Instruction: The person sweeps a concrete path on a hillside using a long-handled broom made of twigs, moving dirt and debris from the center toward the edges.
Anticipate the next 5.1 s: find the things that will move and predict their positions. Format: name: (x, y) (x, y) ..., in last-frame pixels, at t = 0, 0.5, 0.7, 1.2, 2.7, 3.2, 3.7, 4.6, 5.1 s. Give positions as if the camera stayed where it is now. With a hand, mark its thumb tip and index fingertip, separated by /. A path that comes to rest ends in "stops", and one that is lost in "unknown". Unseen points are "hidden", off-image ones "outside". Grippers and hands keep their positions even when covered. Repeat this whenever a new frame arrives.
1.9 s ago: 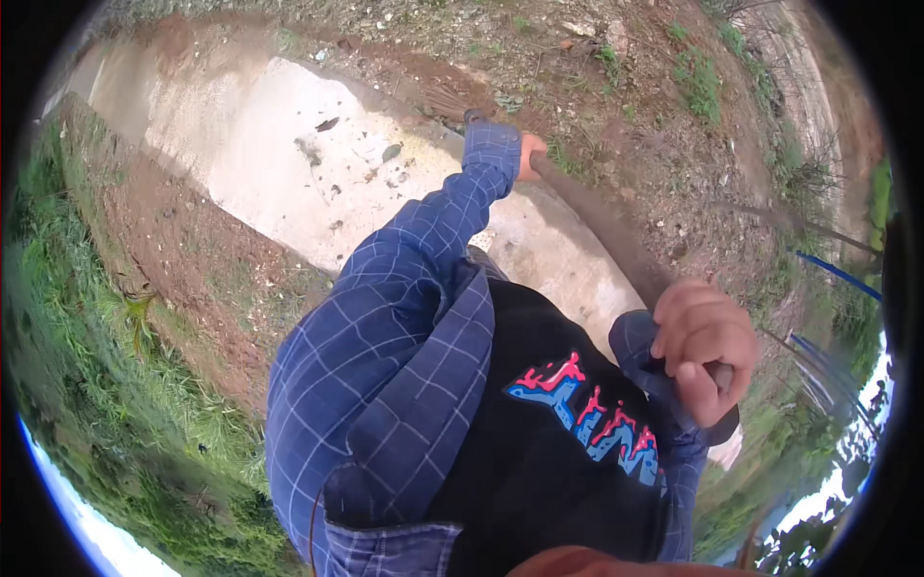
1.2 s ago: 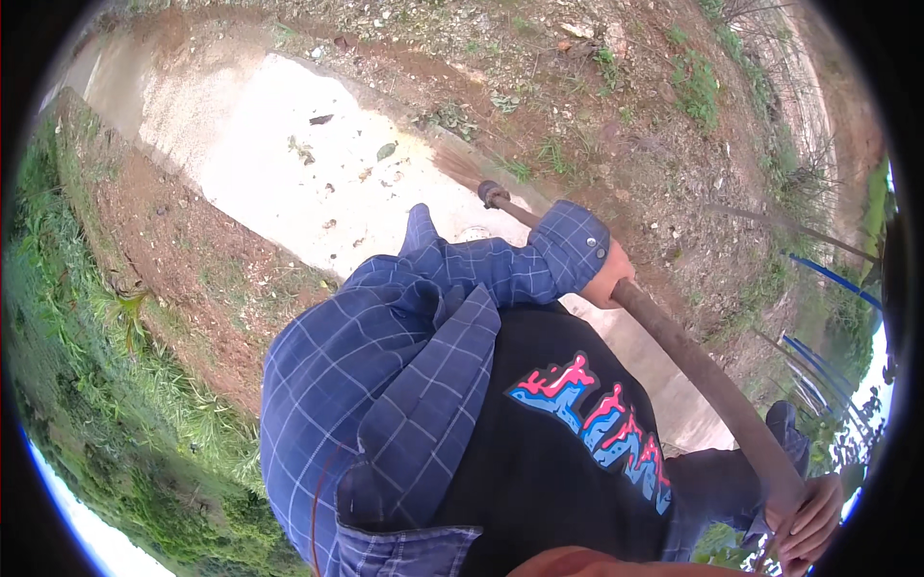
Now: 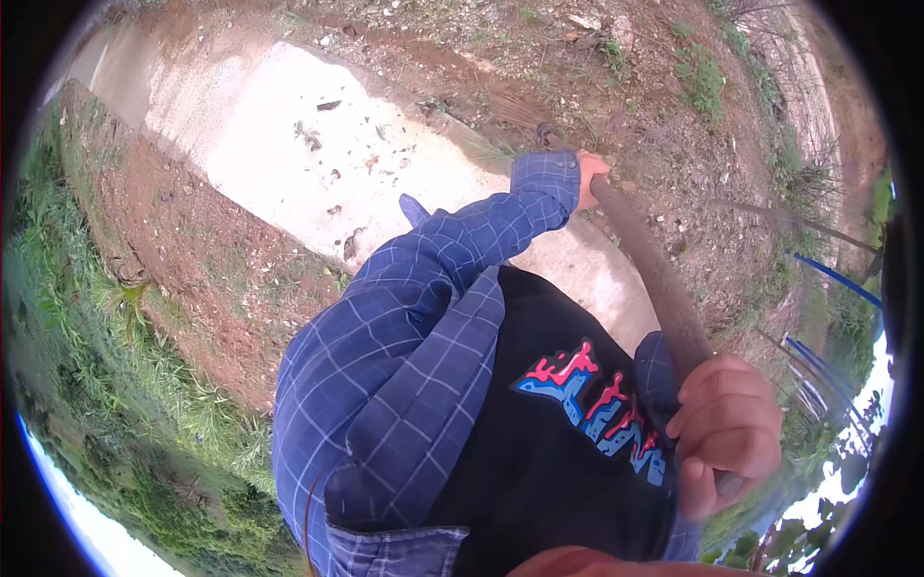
long-handled twig broom: (612, 205) (638, 284) (629, 219) (627, 286) (492, 375) (503, 294) (396, 321) (293, 320) (302, 293)
left hand: (584, 183)/(580, 172) (616, 280)/(606, 269) (620, 232)/(614, 221) (605, 281)/(599, 268) (472, 345)/(464, 340) (480, 253)/(469, 247) (412, 294)/(401, 290) (330, 299)/(318, 295) (368, 252)/(358, 242)

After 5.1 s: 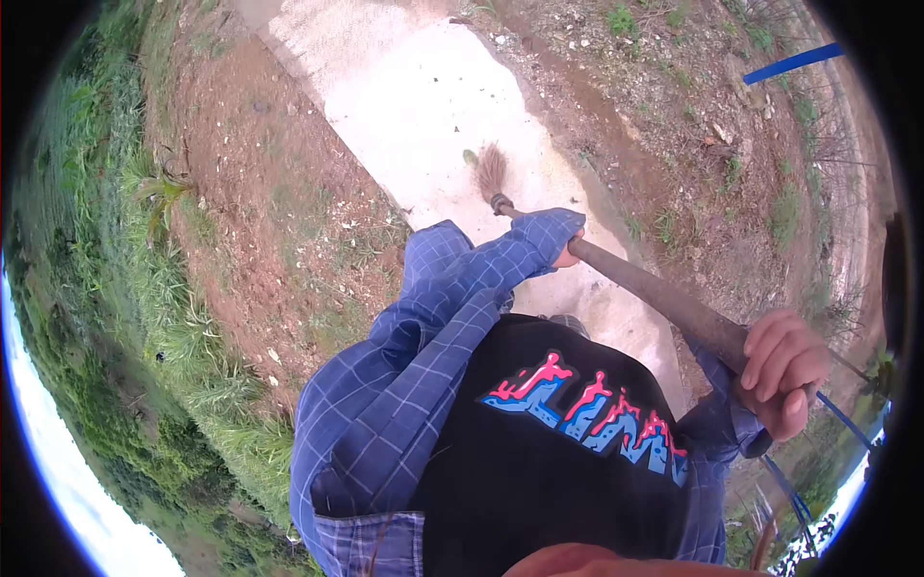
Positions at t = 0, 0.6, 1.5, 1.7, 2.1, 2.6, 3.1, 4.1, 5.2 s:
long-handled twig broom: (595, 257) (616, 124) outside outside outside (477, 48) outside outside outside
left hand: (582, 251)/(574, 238) (595, 140)/(595, 122) outside (574, 10)/(564, 7) outside (475, 115)/(468, 123) (486, 58)/(478, 61) outside unknown
right hand: (789, 409)/(781, 393) (796, 317)/(787, 308) outside unknown

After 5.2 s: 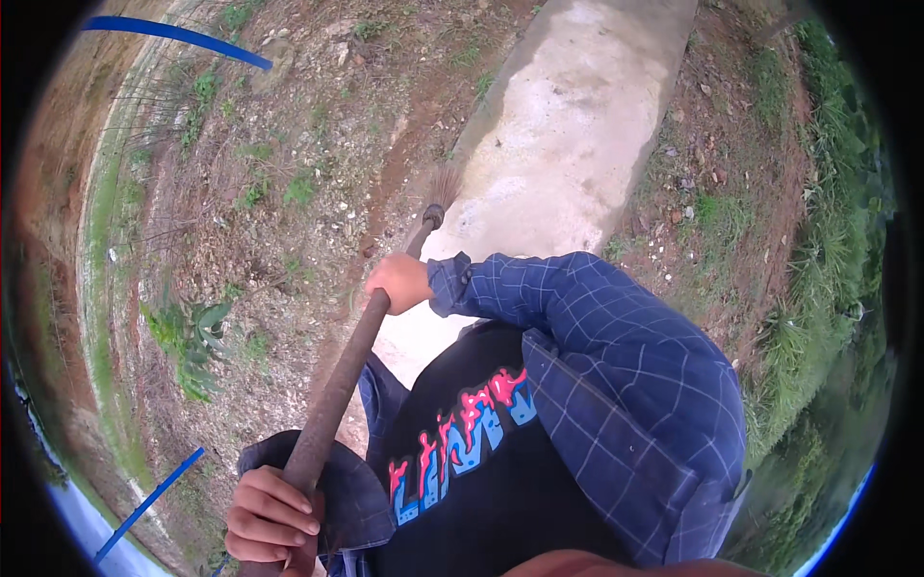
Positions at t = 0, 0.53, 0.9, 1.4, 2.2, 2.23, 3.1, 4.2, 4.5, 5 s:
long-handled twig broom: (371, 317) (505, 280) (474, 252) (475, 119) (662, 108) (668, 102) outside outside outside outside
left hand: outside/(292, 552) (390, 323)/(395, 329) (241, 394)/(254, 360) (355, 141)/(353, 146) outside unknown
right hand: (379, 309)/(383, 300) (518, 268)/(519, 265) (489, 245)/(487, 241) (481, 124)/(481, 125) (598, 157)/(602, 159) (605, 148)/(609, 150) (626, 30)/(631, 32) outside outside outside

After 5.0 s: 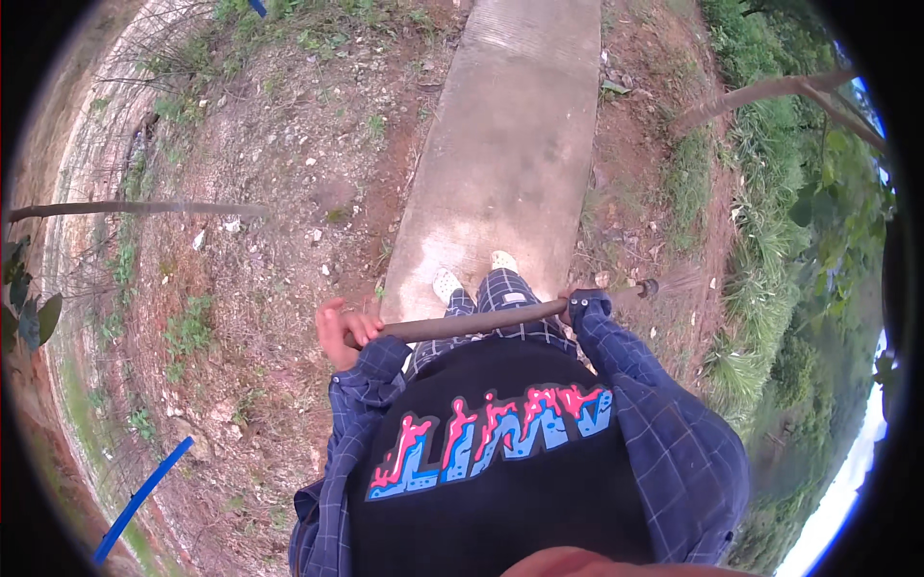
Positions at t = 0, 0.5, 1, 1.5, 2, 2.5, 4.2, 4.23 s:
long-handled twig broom: (520, 314) (424, 167) (557, 149) (605, 180) (561, 300) (403, 336) hidden hidden
left hand: (326, 314)/(340, 302) (393, 254)/(381, 245) (423, 122)/(420, 121) (390, 171)/(381, 174) (522, 80)/(516, 78) (558, 257)/(559, 254) (487, 552)/(495, 551) (493, 548)/(501, 546)
right hand: (560, 309)/(563, 304) (424, 167)/(418, 167) (586, 167)/(582, 162) (628, 211)/(634, 209) (535, 323)/(541, 330) (415, 339)/(414, 348) (356, 515)/(352, 510) (355, 519)/(350, 513)

